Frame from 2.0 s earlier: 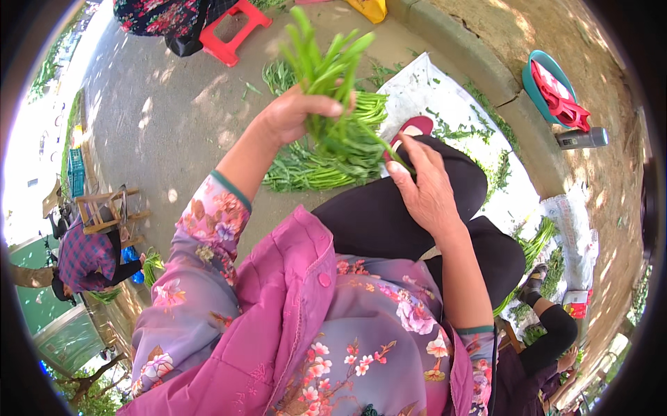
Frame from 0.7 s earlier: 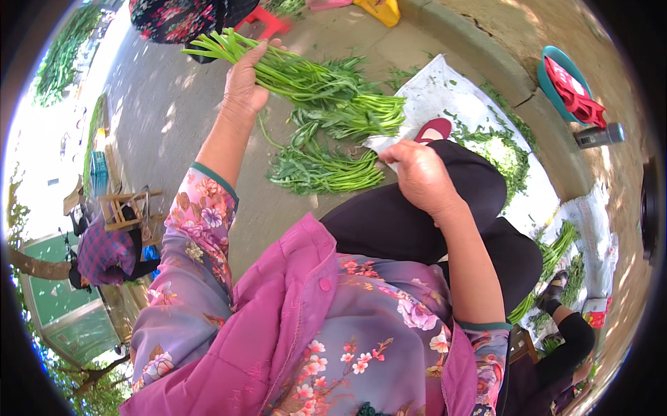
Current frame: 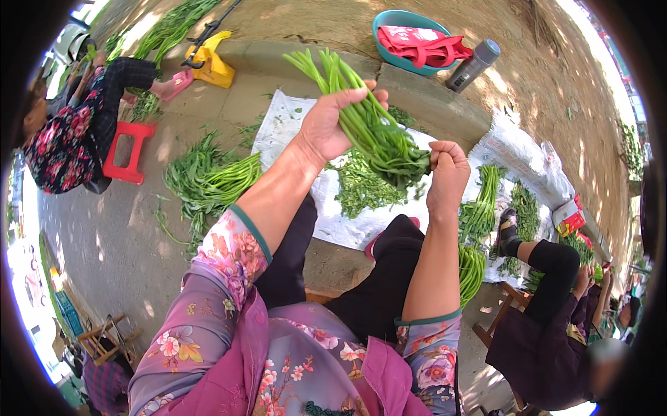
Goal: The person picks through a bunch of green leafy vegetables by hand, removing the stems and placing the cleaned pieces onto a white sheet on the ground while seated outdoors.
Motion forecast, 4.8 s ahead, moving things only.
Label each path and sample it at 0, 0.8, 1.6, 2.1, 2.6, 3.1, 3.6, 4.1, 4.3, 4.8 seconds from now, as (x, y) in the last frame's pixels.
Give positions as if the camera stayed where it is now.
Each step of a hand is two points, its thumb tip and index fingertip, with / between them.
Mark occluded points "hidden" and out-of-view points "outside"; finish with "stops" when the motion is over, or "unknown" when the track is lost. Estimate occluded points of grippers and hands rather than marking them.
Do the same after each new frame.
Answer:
bunch of leafy green stalks: (363, 120) (393, 144) (354, 123) (374, 118) (400, 147) (398, 145) (382, 145) (384, 136) (395, 145) (397, 140)
small bunch of green stalks: hidden (419, 139) (452, 173) (450, 178) (434, 162) (431, 152) (433, 147) (434, 158) (424, 162) (422, 152)
left hand: (361, 90)/(372, 85) (411, 146)/(410, 137) (346, 82)/(349, 85) (395, 122)/(387, 123) (421, 163)/(414, 163) (415, 158)/(409, 159) (402, 141)/(399, 144) (408, 146)/(401, 143) (418, 160)/(410, 158) (413, 155)/(409, 156)
right hand: (438, 152)/(432, 143) (428, 131)/(417, 130) (504, 163)/(496, 159) (490, 147)/(480, 146) (457, 129)/(446, 131) (461, 128)/(446, 125) (471, 131)/(458, 125) (458, 129)/(446, 127) (446, 127)/(432, 126) (444, 124)/(429, 124)

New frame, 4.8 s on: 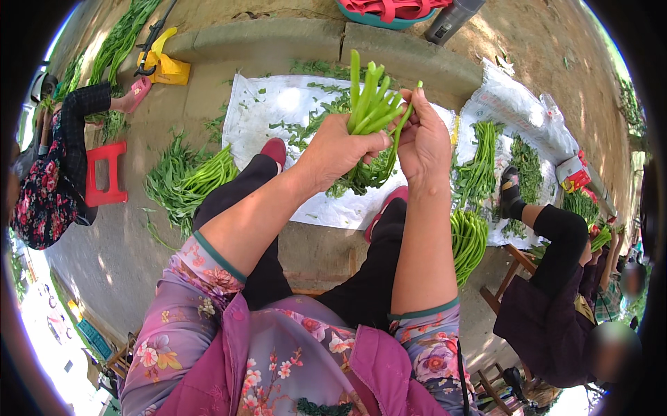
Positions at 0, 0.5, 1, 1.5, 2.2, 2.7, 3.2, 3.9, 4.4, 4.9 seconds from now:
bunch of leafy green stalks: (365, 123) (372, 118) (367, 121) (357, 118) (353, 128) (355, 129) (351, 119) (334, 118) (332, 116) (355, 123)
small bunch of green stalks: (400, 130) (422, 131) (402, 129) (393, 119) (422, 137) (407, 118) (403, 129) (430, 144) (429, 146) (400, 145)
left hand: (387, 139)/(382, 140) (403, 133)/(395, 130) (397, 134)/(391, 131) (384, 123)/(384, 124) (367, 102)/(379, 98) (370, 133)/(385, 118) (365, 134)/(374, 127) (347, 115)/(354, 104) (355, 108)/(355, 107) (370, 144)/(382, 134)
right hand: (424, 93)/(406, 94) (442, 94)/(426, 97) (414, 89)/(397, 92) (426, 88)/(409, 82) (456, 92)/(439, 88) (389, 96)/(382, 99) (429, 94)/(416, 96) (487, 112)/(474, 111) (485, 110)/(472, 109) (411, 95)/(396, 102)

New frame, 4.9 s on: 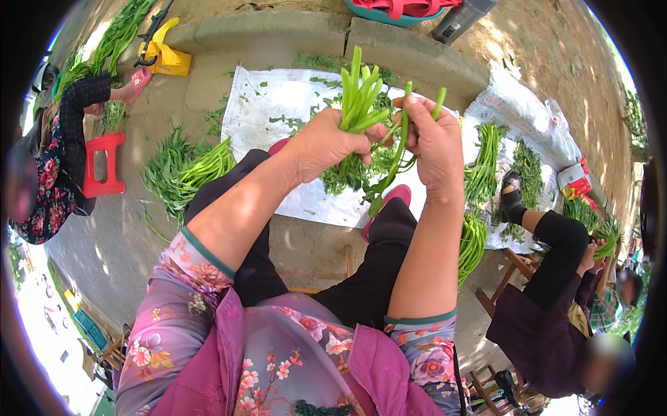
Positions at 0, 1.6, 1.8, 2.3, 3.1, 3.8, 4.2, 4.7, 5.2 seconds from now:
bunch of leafy green stalks: (356, 123) (351, 132) (353, 134) (337, 124) (339, 115) (354, 127) (342, 118) (332, 114) (349, 127)
small bunch of green stalks: (402, 148) (423, 123) (423, 124) (431, 128) (415, 130) (413, 126) (415, 131) (428, 130) (407, 131)
left hand: (371, 145)/(384, 136) (381, 151)/(376, 148) (383, 155)/(375, 151) (365, 127)/(362, 125) (369, 126)/(369, 118) (385, 146)/(378, 141) (373, 129)/(368, 127) (365, 122)/(360, 116) (387, 138)/(380, 140)
right hand: (416, 96)/(400, 102) (453, 91)/(434, 92) (455, 92)/(436, 93) (468, 98)/(452, 96) (453, 92)/(432, 90) (441, 88)/(420, 88) (454, 90)/(434, 89) (475, 100)/(458, 95) (438, 90)/(418, 91)

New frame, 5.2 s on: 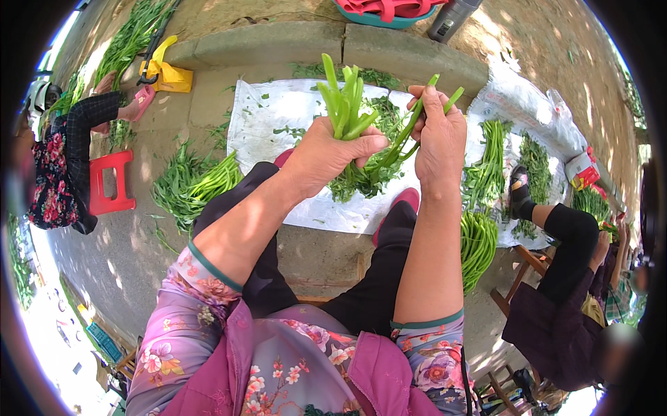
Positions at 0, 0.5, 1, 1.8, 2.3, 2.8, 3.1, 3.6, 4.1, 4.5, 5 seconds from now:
bunch of leafy green stalks: (347, 133) (334, 126) (332, 119) (347, 127) (334, 122) (325, 113) (331, 117) (334, 118) (327, 116) (334, 117) (326, 119)
small bunch of green stalks: (406, 133) (407, 130) (412, 132) (402, 132) (398, 130) (404, 131) (397, 128) (386, 128) (399, 127) (382, 130) (391, 129)
left hand: (385, 141)/(380, 144) (357, 120)/(357, 123) (368, 116)/(363, 115) (381, 137)/(378, 142) (363, 123)/(367, 128) (355, 111)/(350, 99) (368, 119)/(364, 122) (366, 124)/(364, 129) (367, 112)/(363, 111) (371, 123)/(367, 125) (362, 118)/(361, 119)
right hand: (433, 89)/(414, 92) (439, 87)/(418, 88) (431, 90)/(415, 93) (412, 90)/(397, 98) (414, 89)/(396, 93) (427, 89)/(409, 92) (406, 94)/(390, 100) (398, 91)/(381, 98) (415, 88)/(396, 90) (383, 96)/(369, 102) (402, 88)/(385, 90)

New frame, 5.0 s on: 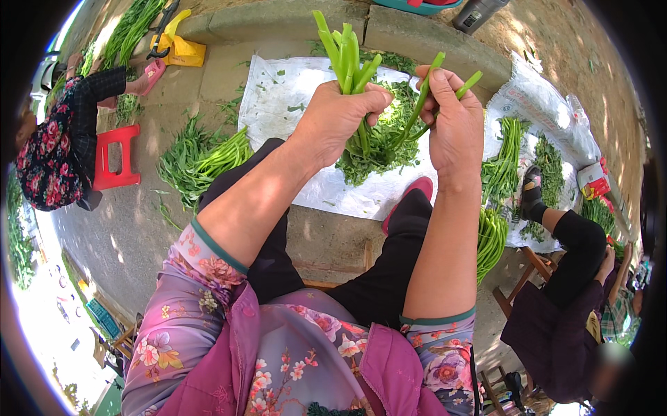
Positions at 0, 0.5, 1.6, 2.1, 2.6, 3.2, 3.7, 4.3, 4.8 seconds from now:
bunch of leafy green stalks: (351, 96) (358, 92) (354, 98) (359, 99) (360, 103) (373, 114) (343, 96) (312, 83) (355, 101)
small bunch of green stalks: (419, 112) (407, 112) (457, 139) (430, 125) (449, 126) (428, 124) (442, 127) (473, 134) (481, 144)
left hand: (390, 98)/(388, 99) (399, 100)/(394, 103) (343, 43)/(383, 61) (354, 50)/(391, 64) (373, 84)/(394, 78) (388, 133)/(416, 116) (366, 69)/(381, 72) (323, 47)/(334, 50) (373, 87)/(375, 64)
right hand: (434, 71)/(416, 72) (406, 78)/(395, 83) (487, 82)/(467, 81) (392, 106)/(392, 106) (428, 94)/(426, 96) (390, 104)/(391, 106) (471, 84)/(455, 81) (547, 129)/(533, 111) (538, 109)/(510, 99)

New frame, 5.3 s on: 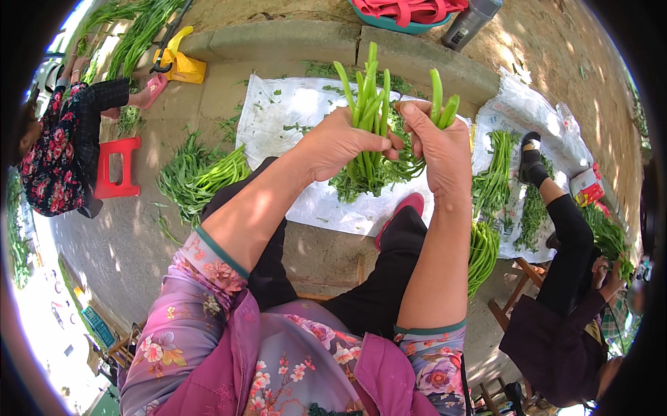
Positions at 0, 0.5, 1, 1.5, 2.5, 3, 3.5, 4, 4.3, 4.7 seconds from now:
bunch of leafy green stalks: (367, 133) (359, 122) (352, 120) (350, 117) (369, 135) (363, 127) (346, 117) (332, 111) (336, 106) (359, 116)
small bunch of green stalks: (429, 135) (429, 142) (445, 151) (458, 159) (431, 135) (434, 141) (445, 146) (457, 153) (448, 153) (446, 175)
left hand: (392, 142)/(396, 129) (387, 123)/(387, 117) (378, 113)/(382, 113) (374, 116)/(378, 112) (392, 150)/(403, 140) (394, 133)/(397, 133) (366, 90)/(383, 99) (354, 94)/(361, 95) (364, 104)/(367, 106) (387, 128)/(381, 130)
right hand: (407, 105)/(405, 110) (423, 103)/(412, 107) (488, 107)/(467, 102) (520, 124)/(506, 113) (407, 106)/(401, 109) (429, 101)/(416, 102) (477, 102)/(458, 99) (531, 130)/(515, 118) (535, 132)/(524, 121) (520, 143)/(500, 145)

